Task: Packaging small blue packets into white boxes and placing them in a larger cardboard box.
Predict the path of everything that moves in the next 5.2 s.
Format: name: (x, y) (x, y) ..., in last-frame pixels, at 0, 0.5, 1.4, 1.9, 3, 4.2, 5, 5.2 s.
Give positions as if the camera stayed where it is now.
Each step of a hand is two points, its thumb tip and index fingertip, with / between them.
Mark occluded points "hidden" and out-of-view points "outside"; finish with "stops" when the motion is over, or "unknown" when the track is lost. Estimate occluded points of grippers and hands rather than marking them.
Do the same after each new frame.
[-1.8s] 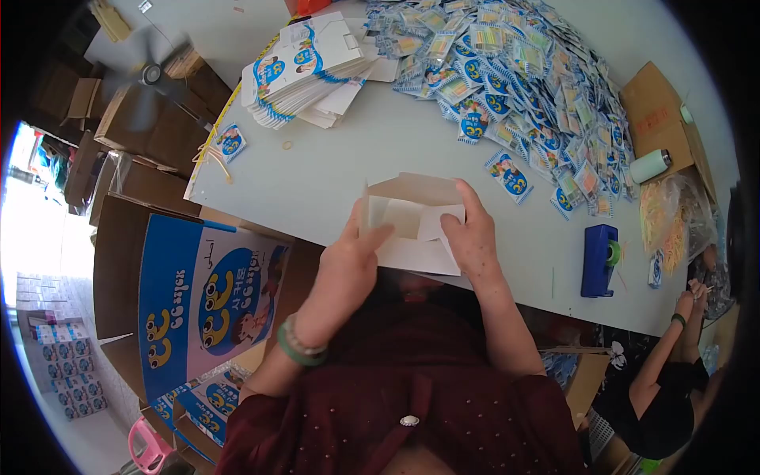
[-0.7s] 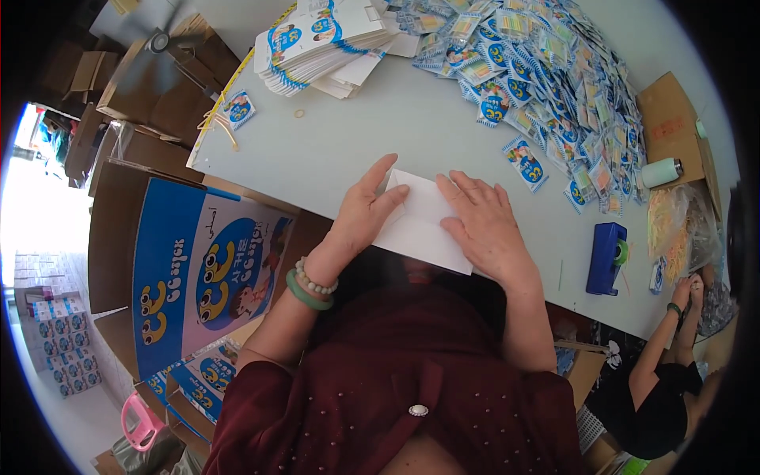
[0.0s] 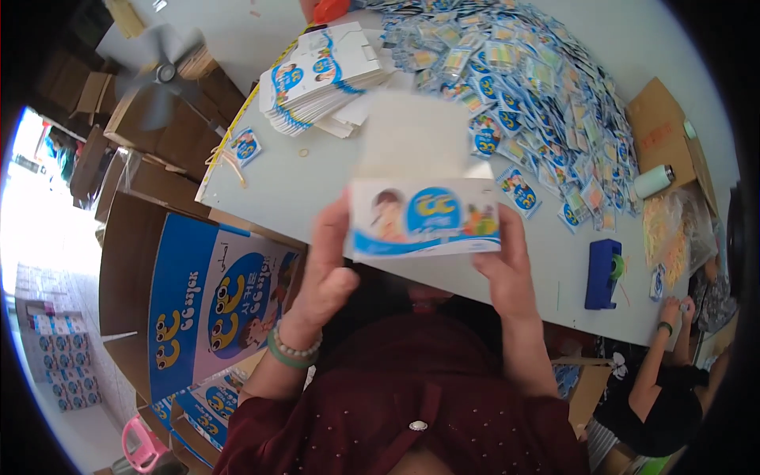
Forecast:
white and blue printed box: (423, 196) (379, 184) (337, 165) (317, 152) stops
stack of small blue packets: hidden hidden hidden (461, 203) (427, 201) (430, 220) (449, 218) (439, 227)
left hand: (366, 256)/(367, 209) (344, 205)/(331, 182) (388, 218)/(385, 203) (421, 219)/(417, 202) (427, 193)/(429, 184) (429, 208)/(434, 198) (445, 208)/(452, 199) (437, 215)/(441, 205)
right hand: (470, 250)/(475, 200) (416, 224)/(424, 185) (529, 184)/(549, 167) (487, 229)/(490, 209) (503, 178)/(514, 182) (485, 207)/(484, 186) (467, 209)/(471, 202) (459, 222)/(469, 207)

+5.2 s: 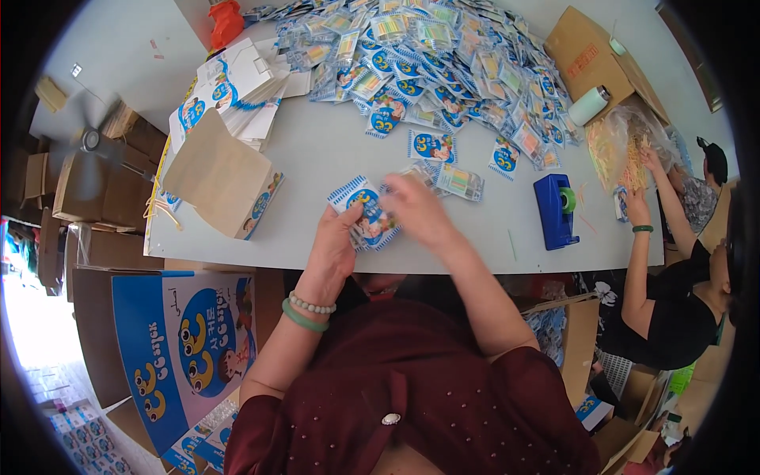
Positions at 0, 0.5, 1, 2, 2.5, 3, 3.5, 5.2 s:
stack of small blue packets: (363, 214) (353, 209) (350, 209) (349, 217) (352, 219) (347, 224) (342, 222) (339, 224)
left hand: (357, 202)/(360, 191) (349, 199)/(351, 190) (346, 202)/(346, 187) (344, 202)/(345, 194) (349, 204)/(352, 195) (352, 210)/(344, 197) (347, 204)/(348, 194) (340, 206)/(333, 199)
right hand: (382, 202)/(389, 184) (446, 165)/(451, 156) (445, 162)/(455, 144) (425, 176)/(436, 170) (443, 191)/(455, 186) (444, 214)/(455, 201) (347, 231)/(359, 208) (409, 195)/(413, 182)

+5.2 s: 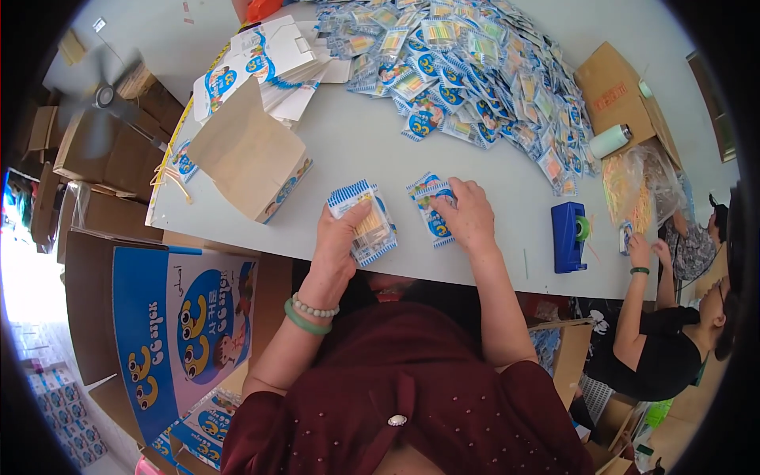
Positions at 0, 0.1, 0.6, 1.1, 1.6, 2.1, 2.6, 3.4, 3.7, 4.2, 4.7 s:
stack of small blue packets: (363, 222) (364, 223) (365, 224) (367, 223) (370, 206) (353, 205) stops
few small blue packets: (433, 208) (436, 209) (433, 205) (439, 203) (386, 211) hidden hidden hidden hidden hidden hidden
handful of small blue packets: hidden hidden hidden hidden hidden (426, 120) (425, 174) (423, 205) (419, 205) (419, 194) (451, 178)
left hand: (368, 204)/(360, 196) (367, 204)/(359, 196) (367, 204)/(359, 197) (373, 204)/(367, 195) (354, 194)/(356, 182) (355, 192)/(355, 186) (351, 192)/(352, 185) (347, 193)/(348, 185) (347, 194)/(348, 186) (349, 190)/(352, 186) (351, 188)/(355, 187)
right hand: (437, 203)/(441, 190) (442, 208)/(461, 191) (447, 225)/(453, 213) (443, 209)/(445, 193) (382, 216)/(387, 210) (424, 132)/(414, 105) (442, 179)/(430, 159) (481, 223)/(469, 206) (427, 229)/(416, 223) (436, 180)/(421, 172) (460, 182)/(451, 163)

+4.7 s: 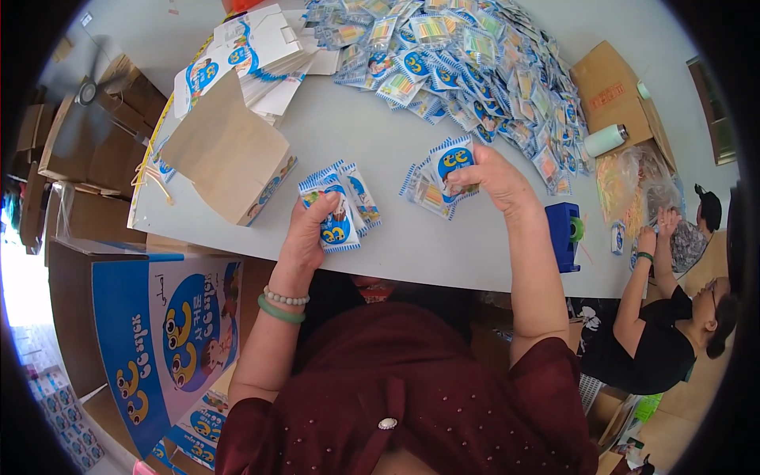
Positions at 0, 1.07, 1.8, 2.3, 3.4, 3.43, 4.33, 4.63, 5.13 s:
white and blue printed box: (232, 154) (232, 154) (232, 154) (232, 154) (236, 168) (237, 168) (230, 173) (230, 169) (207, 172)
stack of small blue packets: (338, 205) (339, 209) (366, 211) (230, 193) (258, 182) (259, 183) (238, 194) (228, 192) (228, 192)
handful of small blue packets: (442, 176) (453, 164) (372, 204) hidden hidden hidden hidden hidden hidden
left hand: (338, 187)/(341, 186) (351, 185)/(342, 177) (376, 209)/(352, 177) (239, 166)/(232, 140) (274, 179)/(221, 177) (269, 177)/(219, 171) (279, 203)/(277, 190) (262, 190)/(240, 182) (296, 199)/(276, 175)
right hand: (453, 182)/(443, 161) (443, 171)/(458, 158) (370, 218)/(371, 193) (284, 133)/(297, 123) (282, 194)/(299, 183) (283, 194)/(299, 183) (292, 189)/(307, 183) (302, 186)/(312, 183) (465, 105)/(477, 62)

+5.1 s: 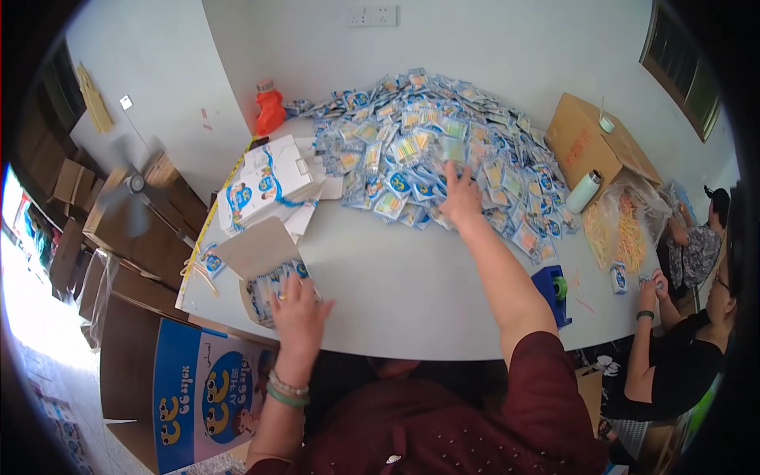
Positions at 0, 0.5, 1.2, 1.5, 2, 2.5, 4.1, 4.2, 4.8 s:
stack of small blue packets: hidden hidden (388, 264) (374, 280) (378, 285) (388, 264) (359, 297) (358, 297) (379, 290)
left hand: (316, 298)/(299, 279) (288, 291)/(286, 272) (377, 316)/(376, 310) (375, 313)/(373, 310) (361, 309)/(364, 311) (347, 287)/(350, 286) (357, 286)/(357, 279) (356, 285)/(357, 278) (376, 286)/(378, 274)
right hand: (448, 205)/(451, 164) (452, 255)/(436, 232) (423, 286)/(425, 273) (384, 281)/(374, 275) (381, 282)/(371, 279) (385, 256)/(374, 256) (398, 256)/(395, 242) (399, 257)/(396, 244) (387, 294)/(396, 289)

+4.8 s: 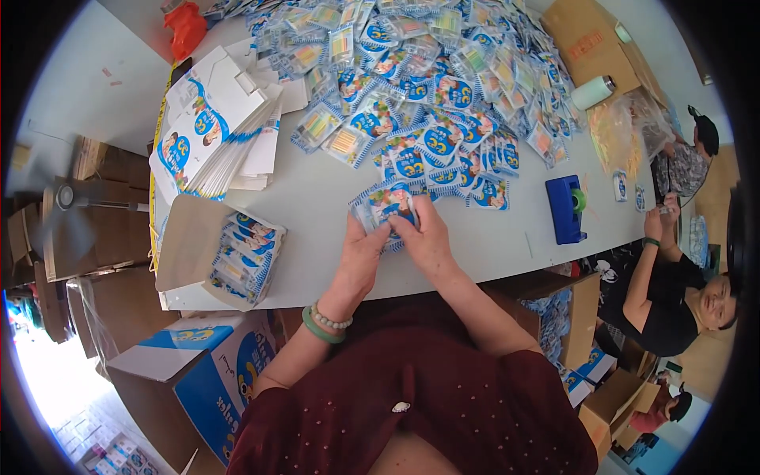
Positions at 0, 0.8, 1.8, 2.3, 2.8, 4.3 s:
stack of small blue packets: (382, 214) (357, 218) (381, 228) (377, 234) (378, 224) (365, 232)
left hand: (383, 217)/(379, 198) (348, 199)/(356, 202) (392, 216)/(387, 212) (381, 221)/(379, 218) (360, 217)/(368, 202) (361, 223)/(360, 211)
right hand: (394, 221)/(404, 212) (462, 180)/(466, 175) (462, 174)/(467, 154) (453, 203)/(448, 188) (385, 227)/(393, 212) (451, 140)/(436, 129)

